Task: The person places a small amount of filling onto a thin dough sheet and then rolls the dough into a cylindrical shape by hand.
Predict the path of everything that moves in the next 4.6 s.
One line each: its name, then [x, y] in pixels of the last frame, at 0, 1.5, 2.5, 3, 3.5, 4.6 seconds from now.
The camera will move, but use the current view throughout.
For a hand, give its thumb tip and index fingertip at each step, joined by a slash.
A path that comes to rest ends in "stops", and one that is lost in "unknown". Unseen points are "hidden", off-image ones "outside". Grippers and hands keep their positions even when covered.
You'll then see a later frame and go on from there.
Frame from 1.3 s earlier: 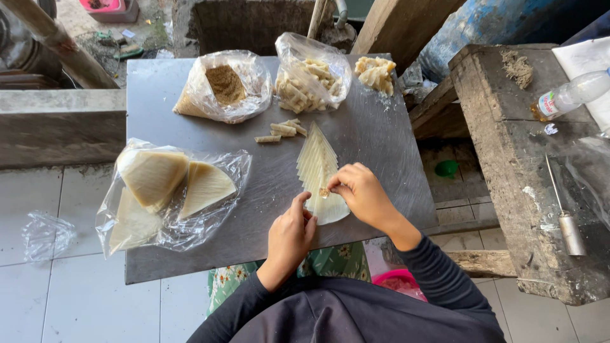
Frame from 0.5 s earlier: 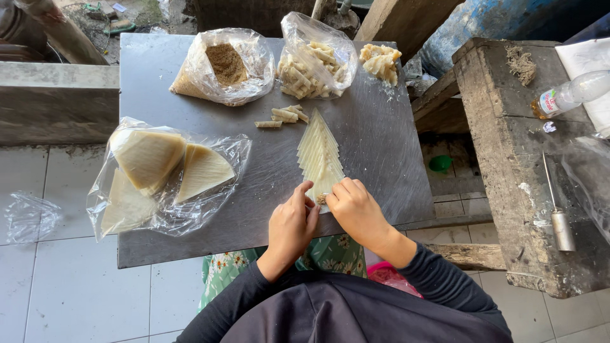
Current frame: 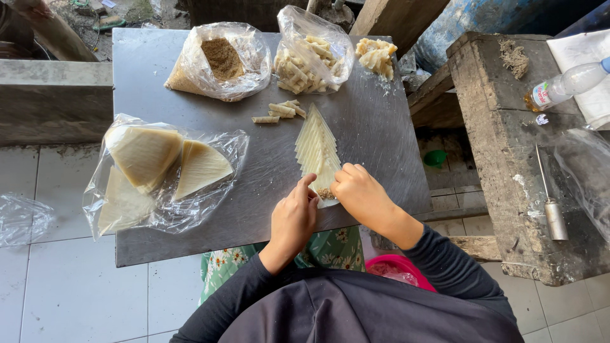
small clear plastic scoop: [327, 193] [218, 63] stops
left hand: [314, 199]/[313, 175] [321, 197]/[319, 171] [325, 197]/[323, 172] [325, 202]/[332, 185] [326, 192]/[328, 174] [320, 186]/[323, 168]
right hand: [341, 193]/[340, 194] [342, 162]/[342, 157] [333, 195]/[332, 190] [332, 196]/[334, 191] [333, 189]/[330, 186] [330, 184]/[330, 180]

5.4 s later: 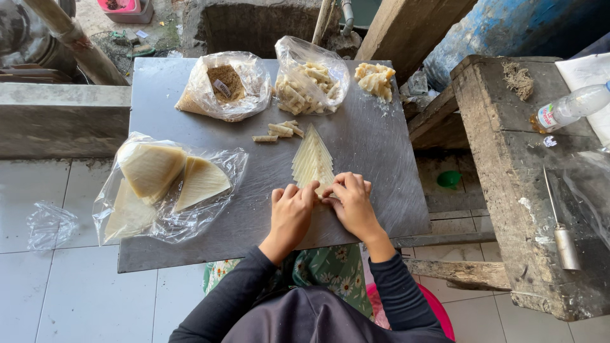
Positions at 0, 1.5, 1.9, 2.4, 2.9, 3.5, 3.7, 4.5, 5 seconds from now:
thin triangular dough sheet: [321, 194] [315, 190] [322, 165] hidden hidden hidden hidden hidden hidden
bunch of small dough rolls: [280, 131] [280, 131] [284, 129] [271, 130] [306, 96] hidden hidden hidden hidden
left hand: [312, 198]/[315, 183] [277, 162]/[272, 132] [269, 138]/[268, 111] [262, 140]/[258, 110] [265, 128]/[251, 104] [310, 218]/[306, 191] stops
right hand: [325, 202]/[325, 196] [330, 194]/[322, 188] [325, 167]/[322, 161] [274, 147]/[272, 120] [304, 96]/[303, 91] [258, 75]/[255, 69] [224, 97]/[229, 84] [230, 87]/[235, 75] [232, 80]/[232, 81]

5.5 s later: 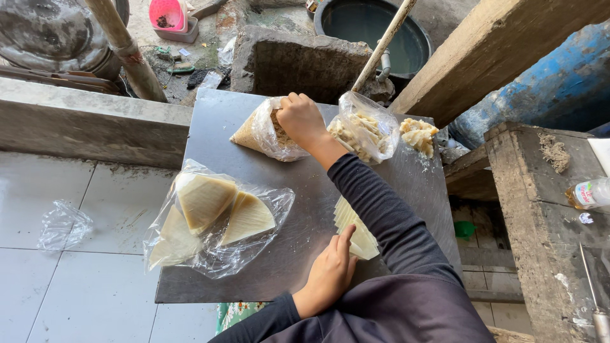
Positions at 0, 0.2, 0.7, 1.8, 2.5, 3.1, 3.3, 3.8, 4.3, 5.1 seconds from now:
small clear plastic scoop: hidden hidden hidden [334, 162] [371, 260] [370, 264] [380, 259] [306, 140] stops
right hand: [289, 116]/[289, 120] [287, 117]/[286, 120] [287, 123]/[285, 126] [340, 165]/[339, 159] [373, 260]/[373, 259] [377, 262]/[377, 261] [386, 256]/[384, 254] [331, 145]/[332, 128] [385, 256]/[390, 249] [369, 264]/[366, 256]

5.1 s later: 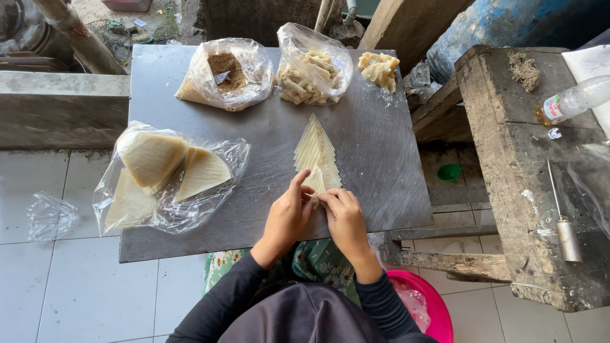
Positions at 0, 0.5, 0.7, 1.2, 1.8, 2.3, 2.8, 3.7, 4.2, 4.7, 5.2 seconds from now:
thin triangular dough sheet: [317, 194] [321, 190] [320, 188] [320, 183] [319, 180] [316, 181] [319, 180] [317, 185] [313, 181] [317, 154] [271, 70]
left hand: [311, 201]/[305, 171] [316, 197]/[320, 176] [319, 194]/[318, 171] [315, 197]/[317, 174] [314, 183]/[311, 163] [315, 182]/[303, 161] [309, 184]/[314, 165] [309, 185]/[301, 164] [303, 189]/[286, 158] [309, 194]/[298, 166] [310, 197]/[302, 170]
right hand: [324, 202]/[320, 194] [321, 206]/[320, 193] [320, 192]/[321, 188] [322, 190]/[322, 184] [319, 182]/[320, 179] [317, 183]/[320, 180] [322, 184]/[321, 181] [318, 185]/[327, 179] [325, 185]/[319, 180] [320, 158]/[319, 155] [277, 73]/[276, 67]

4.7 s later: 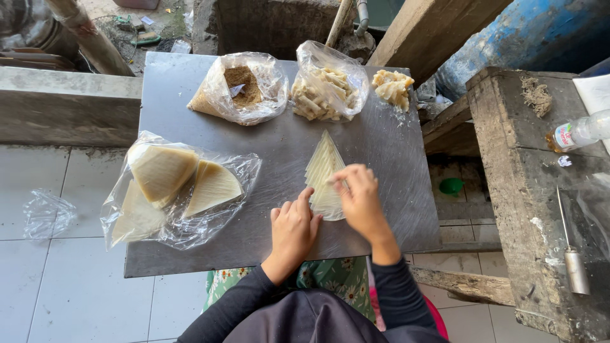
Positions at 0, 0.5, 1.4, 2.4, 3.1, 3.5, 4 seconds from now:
small clear plastic scoop: [236, 91] [236, 91] hidden hidden [250, 88] [311, 144] [341, 207]
thin triangular dough sheet: [333, 180] [293, 95] hidden hidden hidden hidden hidden
left hand: [320, 216]/[310, 188] [320, 220]/[314, 192] stops
right hand: [334, 182]/[333, 179] [295, 94]/[294, 88] [234, 83]/[232, 77] [239, 94]/[238, 96] [256, 93]/[258, 91] [319, 147]/[322, 144] [345, 209]/[347, 205]

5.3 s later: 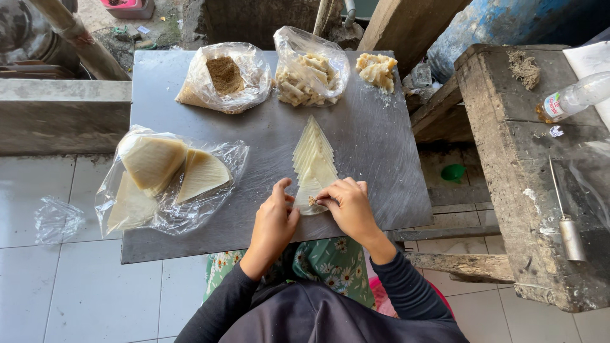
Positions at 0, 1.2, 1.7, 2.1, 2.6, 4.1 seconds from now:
small clear plastic scoop: [315, 201] [286, 123] [215, 80] stops
left hand: [295, 207]/[287, 181] [294, 204]/[286, 181] [297, 205]/[289, 180] [305, 202]/[295, 176] [306, 203]/[296, 177] [304, 221]/[309, 190]
right hand: [318, 201]/[319, 198] [293, 127]/[300, 124] [315, 107]/[324, 115] [465, 182]/[468, 191] [394, 188]/[396, 176] [312, 210]/[309, 202]

